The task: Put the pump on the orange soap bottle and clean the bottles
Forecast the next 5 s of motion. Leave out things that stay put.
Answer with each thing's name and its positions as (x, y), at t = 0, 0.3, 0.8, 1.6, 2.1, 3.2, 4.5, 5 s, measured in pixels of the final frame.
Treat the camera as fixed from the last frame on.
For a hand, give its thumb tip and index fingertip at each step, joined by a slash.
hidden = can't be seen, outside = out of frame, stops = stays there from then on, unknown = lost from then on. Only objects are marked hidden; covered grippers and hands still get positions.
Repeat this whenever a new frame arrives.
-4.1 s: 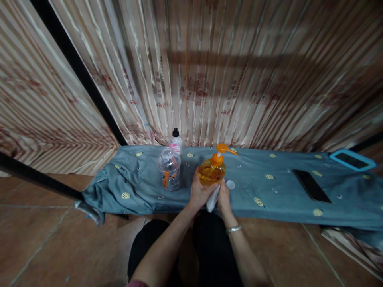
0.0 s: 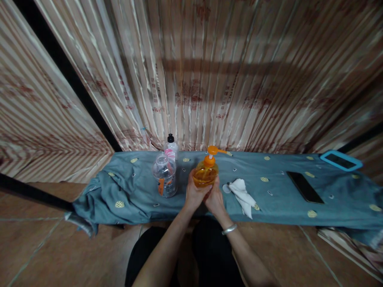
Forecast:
orange soap pump bottle: (205, 173) (209, 171) (221, 156) (232, 151) (236, 152) (232, 152) stops
white wipe: (242, 195) (242, 195) (242, 195) (242, 195) (242, 195) (213, 203) (213, 194) (198, 203)
left hand: (211, 186)/(196, 169) (213, 185)/(197, 167) (213, 188)/(199, 169) (199, 195)/(188, 175) (203, 196)/(192, 176) (206, 191)/(206, 193) (197, 187)/(197, 180) (203, 188)/(207, 187)
right hand: (199, 189)/(206, 176) (204, 185)/(206, 179) (218, 165)/(221, 162) (228, 158)/(229, 157) (232, 159)/(235, 156) (220, 193)/(216, 192) (219, 187)/(222, 178) (207, 192)/(208, 181)

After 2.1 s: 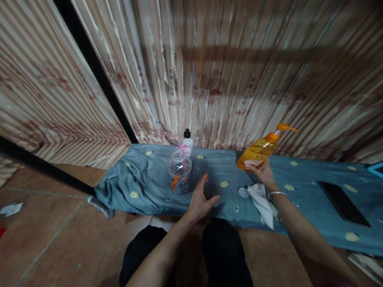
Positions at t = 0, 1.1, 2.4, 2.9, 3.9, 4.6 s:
white wipe: (262, 203) (231, 208) (234, 198) (218, 207) (218, 196) (219, 174)
left hand: (218, 197)/(207, 175) (223, 192)/(222, 194) (213, 187)/(212, 180) (220, 190)/(223, 188) (213, 194)/(213, 204) (210, 201)/(211, 203)
right hand: (252, 160)/(255, 157) (238, 196)/(233, 195) (239, 191)/(242, 181) (224, 194)/(225, 182) (215, 180)/(215, 171) (223, 187)/(220, 174)

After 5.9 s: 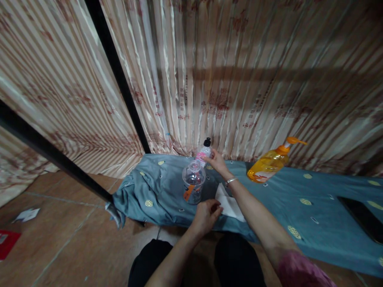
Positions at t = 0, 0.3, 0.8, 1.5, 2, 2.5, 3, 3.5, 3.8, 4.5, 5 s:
small clear bottle with pink label: (203, 155) (230, 173) (229, 192) stops
black bottle cap: (207, 142) (243, 153) (236, 178) (238, 178) (241, 178) (240, 179) (239, 179) stops
left hand: (222, 208)/(223, 207) (223, 208)/(223, 202) (230, 205)/(219, 183) (233, 202)/(223, 188) stops
right hand: (206, 153)/(206, 150) (233, 168)/(233, 163) (234, 191)/(232, 184) (231, 181)/(230, 176) (235, 182)/(236, 174) (233, 184)/(234, 173) (232, 184)/(235, 175) (230, 183)/(235, 176) (232, 183)/(232, 175) (230, 183)/(235, 178) (230, 185)/(234, 179)

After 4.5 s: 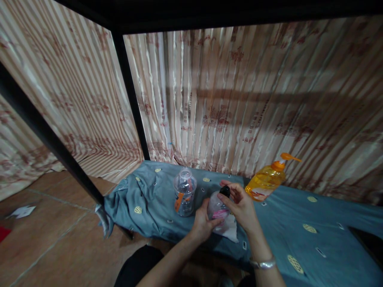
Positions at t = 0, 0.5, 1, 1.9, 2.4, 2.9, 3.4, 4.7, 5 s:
black bottle cap: (225, 191) (225, 194) (225, 195) (273, 219) (273, 230) (274, 238) stops
large clear bottle with orange label: (185, 194) (185, 194) (185, 194) (185, 194) (185, 194) (185, 194) (185, 194) (188, 208) (219, 219)
left hand: (223, 220)/(216, 202) (223, 220)/(216, 201) (224, 220)/(215, 201) (222, 221)/(216, 201) (222, 222)/(214, 197) (213, 225)/(205, 200) (171, 203)/(169, 202) (184, 210)/(179, 199) (216, 223)/(209, 207)
right hand: (219, 195)/(225, 190) (219, 197)/(225, 191) (220, 197)/(225, 190) (267, 215)/(269, 215) (268, 225)/(271, 225) (276, 212)/(285, 205) (262, 196)/(271, 190) (229, 258)/(226, 229) (259, 269)/(236, 238)

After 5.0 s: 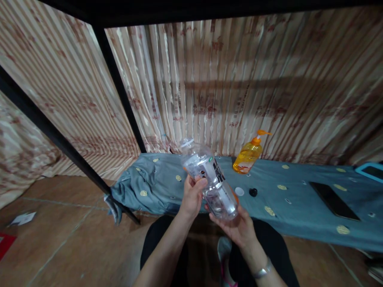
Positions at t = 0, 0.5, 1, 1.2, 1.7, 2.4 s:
large clear bottle with orange label: (209, 180) (261, 191) (258, 203) (255, 202) (250, 202) (256, 206)
left hand: (206, 179)/(202, 173) (212, 174)/(196, 157) (223, 176)/(210, 157) (223, 176)/(214, 159) (220, 179)/(215, 163) (220, 175)/(218, 168)
right hand: (237, 204)/(223, 192) (293, 217)/(273, 203) (290, 222)/(273, 214) (283, 222)/(269, 214) (275, 221)/(263, 212) (285, 228)/(272, 217)

